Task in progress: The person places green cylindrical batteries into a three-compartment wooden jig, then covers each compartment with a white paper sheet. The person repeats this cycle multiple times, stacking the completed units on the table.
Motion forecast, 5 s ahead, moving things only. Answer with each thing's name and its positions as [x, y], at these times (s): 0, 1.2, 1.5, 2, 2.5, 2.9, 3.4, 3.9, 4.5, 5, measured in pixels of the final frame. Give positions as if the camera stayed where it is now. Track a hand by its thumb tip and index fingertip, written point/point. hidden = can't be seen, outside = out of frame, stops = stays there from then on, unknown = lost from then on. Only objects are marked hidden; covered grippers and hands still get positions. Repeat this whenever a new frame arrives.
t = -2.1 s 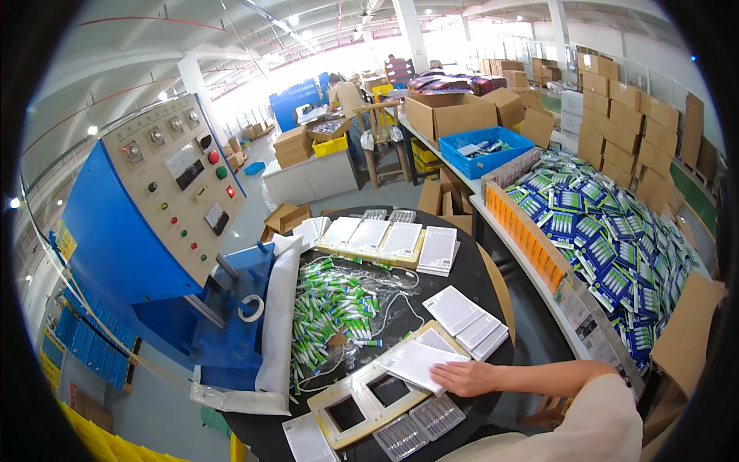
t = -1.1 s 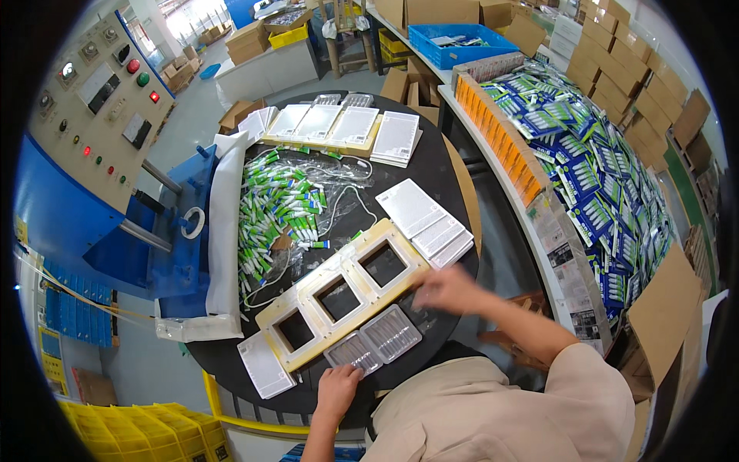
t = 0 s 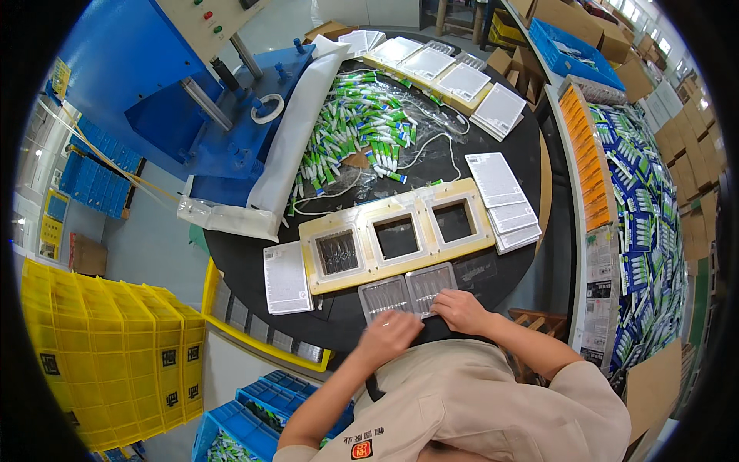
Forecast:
clear plastic blister tray: [432, 289] [395, 236] [394, 237] [389, 239] [391, 238] [391, 238] [401, 244] [398, 238] stops
left hand: [415, 328]/[416, 320] [391, 295]/[388, 283] [403, 288]/[401, 267] [403, 282]/[394, 260] [408, 275]/[394, 260] [404, 273]/[398, 251] [347, 268]/[349, 265] [348, 280]/[353, 277] [342, 309]/[348, 304] [317, 251]/[320, 250]
right hand: [442, 314]/[435, 310] [402, 259]/[399, 254] [398, 258]/[396, 254] [393, 258]/[392, 258] [469, 195]/[469, 193] [455, 252]/[455, 240] [410, 275]/[407, 261] [402, 270]/[399, 255] [399, 257]/[399, 256] [396, 258]/[399, 256]

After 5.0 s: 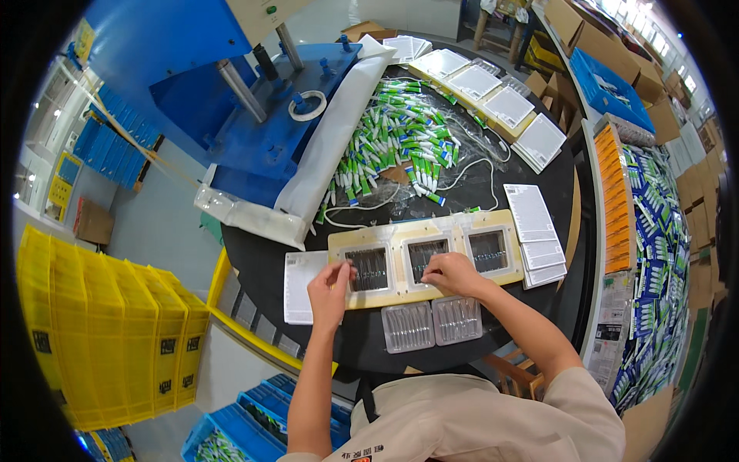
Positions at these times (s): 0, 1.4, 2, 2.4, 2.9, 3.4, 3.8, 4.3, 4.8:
green and white tube: hidden hidden [372, 175] [375, 264] [365, 264] stops
green and white tube: hidden hidden hidden hidden [338, 273] [375, 262] stops
green and white tube: hidden hidden hidden hidden hidden [365, 178] [388, 258] [379, 258] [382, 263]
left hand: [345, 265]/[348, 264] [358, 286]/[354, 271] [355, 183]/[346, 180] [355, 192]/[343, 193] [351, 286]/[343, 274] [383, 293]/[388, 275] [390, 304]/[383, 276] [388, 301]/[380, 270] [384, 305]/[377, 270]
right hand: [424, 281]/[426, 278] [367, 297]/[365, 277] [365, 187]/[376, 181] [386, 283]/[376, 268] [381, 268]/[369, 253] [375, 192]/[379, 185] [398, 277]/[393, 265] [390, 290]/[384, 270] [387, 283]/[383, 265]

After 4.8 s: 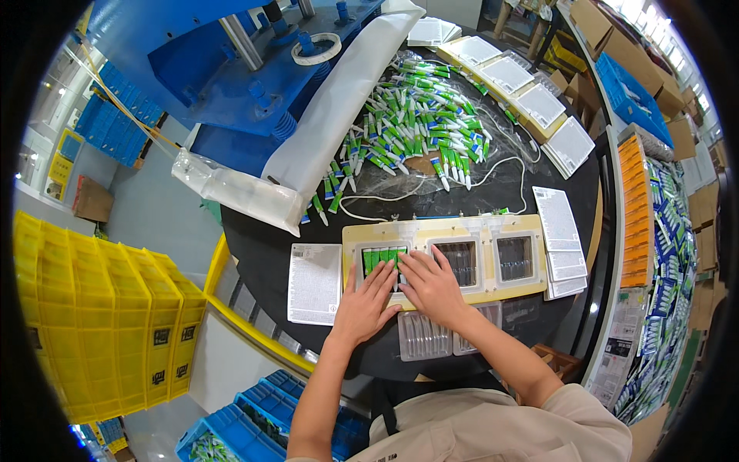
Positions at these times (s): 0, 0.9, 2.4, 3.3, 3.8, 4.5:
green and white tube: hidden [379, 159] [446, 256] stops
green and white tube: hidden hidden [467, 179] [473, 205] [496, 261] [489, 256]
left hand: [399, 308]/[395, 270] [381, 178]/[385, 172] [444, 294]/[444, 277] [452, 269]/[450, 255] [459, 272]/[457, 258] [453, 291]/[467, 269]
right hand: [405, 285]/[402, 265] [459, 291]/[453, 273] [450, 274]/[452, 259] [480, 202]/[477, 200] [496, 273]/[498, 262] [486, 273]/[489, 264]

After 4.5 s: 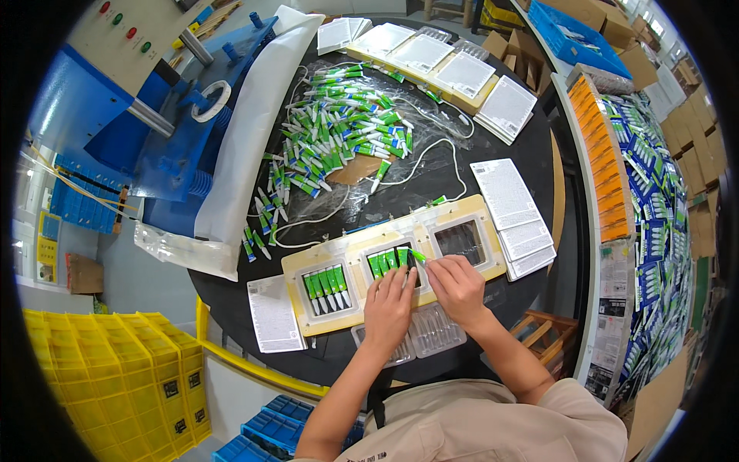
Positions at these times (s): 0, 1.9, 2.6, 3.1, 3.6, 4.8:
green and white tube: hidden [380, 174] [455, 248] [443, 249] stops
green and white tube: hidden hidden [364, 142] [365, 176] [414, 263] [452, 247]
green and white tube: [435, 202] [435, 202] [435, 202] [435, 202] [424, 206] [465, 242]
left hand: [405, 294]/[413, 270] [403, 307]/[396, 273] [369, 160]/[373, 149] [369, 180]/[366, 175] [402, 261]/[407, 258] [457, 266]/[456, 254]
right hand: [432, 270]/[430, 261] [408, 255]/[403, 244] [463, 267]/[454, 255] [443, 202]/[436, 193] [437, 207]/[437, 202] [479, 271]/[473, 256]

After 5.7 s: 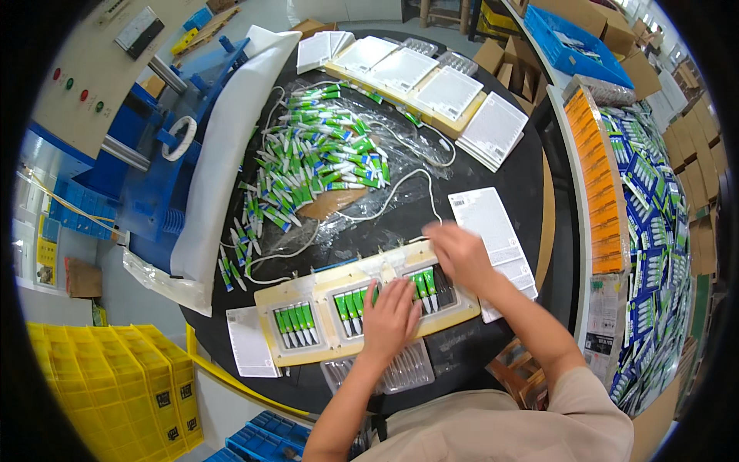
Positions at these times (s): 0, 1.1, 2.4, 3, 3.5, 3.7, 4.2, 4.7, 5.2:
white printed backing card: [485, 224] [485, 224] [489, 227] [434, 306] [434, 306] [434, 306] [434, 306] [435, 288] [433, 288]
white printed backing card: hidden hidden hidden [492, 240] [489, 255] [388, 300] [371, 304] stops
white printed backing card: [252, 342] [252, 342] [252, 342] [255, 333] [243, 330] [288, 330] [304, 320] [302, 324] [300, 325]
left hand: [412, 300]/[408, 279] [438, 297]/[444, 287] [290, 339]/[263, 316] [281, 371]/[262, 334] [259, 364]/[254, 343] [303, 365]/[298, 342] [328, 353]/[322, 332] [328, 358]/[321, 332] [392, 351]/[399, 322]
right hand: [433, 244]/[426, 234] [471, 305]/[461, 293] [503, 258]/[493, 237] [484, 295]/[468, 265] [506, 269]/[503, 249] [410, 341]/[397, 327] [391, 348]/[375, 336] [447, 334]/[425, 300] [441, 324]/[424, 302]

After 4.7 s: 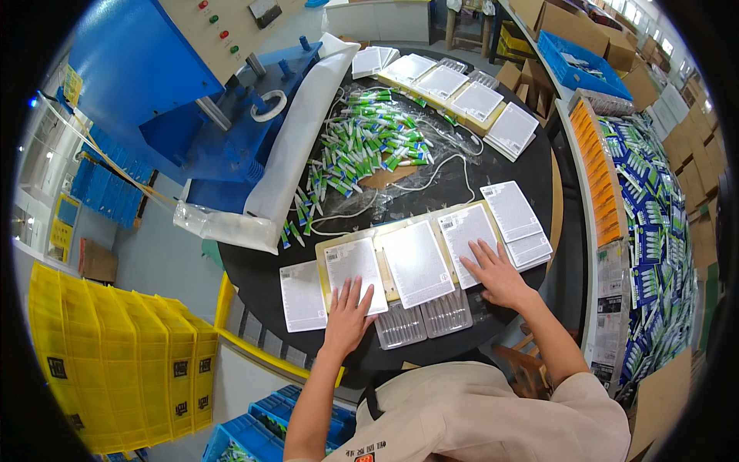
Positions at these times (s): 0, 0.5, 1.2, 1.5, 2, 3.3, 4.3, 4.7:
round black turntable: [385, 189] [385, 189] [385, 189] [385, 189] [385, 188] [377, 182] [390, 172] [390, 172]
bunch of sealed blister packs: [442, 82] [442, 82] [442, 82] [442, 82] [442, 82] [482, 206] [472, 241] [495, 203]
clear plastic blister tray: hidden hidden hidden hidden hidden [517, 255] [397, 323] [396, 322]
left hand: [372, 315]/[370, 287] [432, 306]/[440, 276] [395, 312]/[385, 279] [380, 313]/[374, 282] [382, 275]/[367, 247] [316, 357]/[330, 344] [388, 354]/[379, 339] [385, 346]/[379, 343]
right hand: [479, 292]/[462, 258] [474, 283]/[461, 260] [448, 269]/[447, 236] [446, 254]/[444, 229] [556, 192]/[561, 186] [478, 274]/[460, 261] [493, 278]/[484, 257] [535, 228]/[531, 221]

